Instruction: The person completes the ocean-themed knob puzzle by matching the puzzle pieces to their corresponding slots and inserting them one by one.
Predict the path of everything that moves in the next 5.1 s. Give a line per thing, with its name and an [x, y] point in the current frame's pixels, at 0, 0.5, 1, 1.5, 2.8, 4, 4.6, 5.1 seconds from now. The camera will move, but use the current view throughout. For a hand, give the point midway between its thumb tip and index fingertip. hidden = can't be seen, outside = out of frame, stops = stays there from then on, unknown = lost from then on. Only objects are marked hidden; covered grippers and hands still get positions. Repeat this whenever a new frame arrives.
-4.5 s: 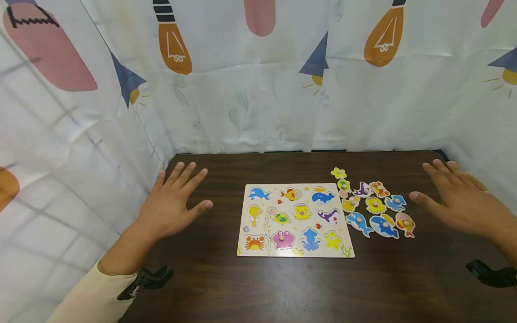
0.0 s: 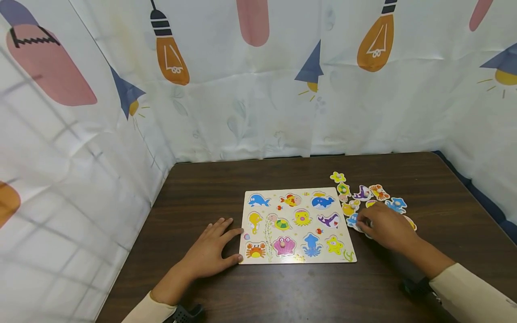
light blue dolphin puzzle piece: [357, 223] [351, 218] [340, 213] [329, 207] [309, 201] [294, 199] [288, 199] [282, 198]
right hand: [354, 228] [347, 222] [335, 217] [324, 213] [301, 205] [285, 203] [280, 201] [274, 201]

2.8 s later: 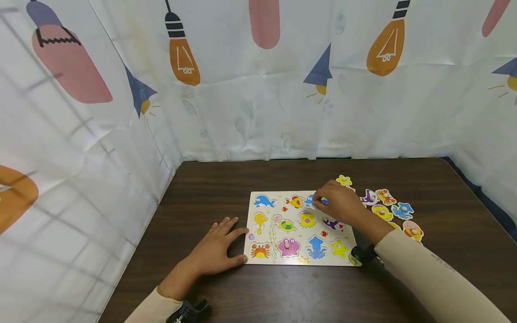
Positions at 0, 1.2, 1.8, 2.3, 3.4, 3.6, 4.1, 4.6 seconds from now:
light blue dolphin puzzle piece: [314, 203] [300, 200] [294, 200] [288, 199] [278, 198] [276, 198] [272, 200] [267, 200]
right hand: [306, 207] [290, 204] [285, 202] [280, 201] [270, 200] [268, 200] [265, 201] [260, 202]

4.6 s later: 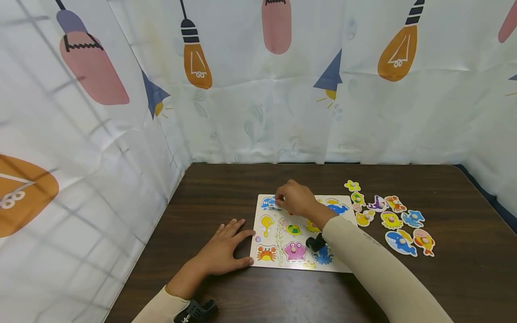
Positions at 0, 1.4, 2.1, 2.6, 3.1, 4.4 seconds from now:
right hand: [268, 204] [260, 205] [261, 205] [266, 206] [279, 210] [319, 217]

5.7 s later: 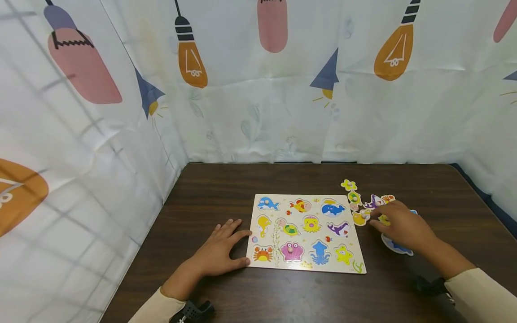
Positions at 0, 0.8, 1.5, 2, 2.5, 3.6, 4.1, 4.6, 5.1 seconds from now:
orange and yellow fish puzzle piece: hidden hidden [420, 238] [421, 239] [420, 239] [403, 224] [385, 218] [370, 214] [356, 211]
right hand: [366, 224] [393, 232] [410, 244] [414, 245] [416, 247] [398, 231] [380, 224] [364, 220] [350, 216]

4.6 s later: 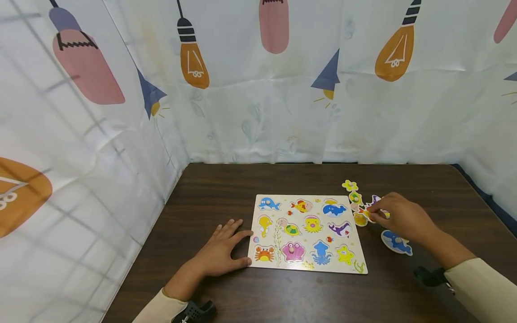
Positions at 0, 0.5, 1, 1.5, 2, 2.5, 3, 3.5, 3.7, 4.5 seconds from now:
orange and yellow fish puzzle piece: [371, 214] [358, 211] [344, 209] [333, 206] [325, 205] [316, 205] [309, 205] [304, 206] stops
right hand: [365, 220] [352, 216] [338, 213] [326, 210] [318, 209] [309, 209] [303, 209] [298, 209] [296, 208] [292, 210]

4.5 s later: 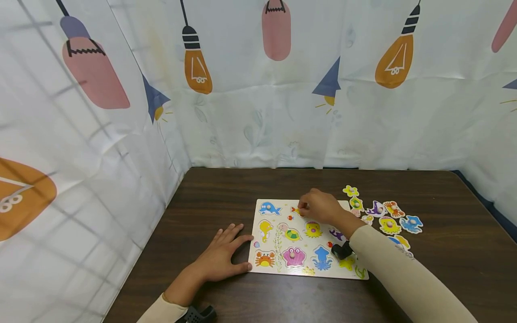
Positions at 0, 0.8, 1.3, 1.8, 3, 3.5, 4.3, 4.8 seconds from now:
dark blue whale puzzle piece: [399, 245] [399, 245] [399, 245] [399, 245] [399, 245] [397, 247] [392, 243] [383, 235]
right hand: [292, 214] [308, 216] [326, 218] [344, 218] [387, 249] [391, 254] [390, 251] [381, 242]

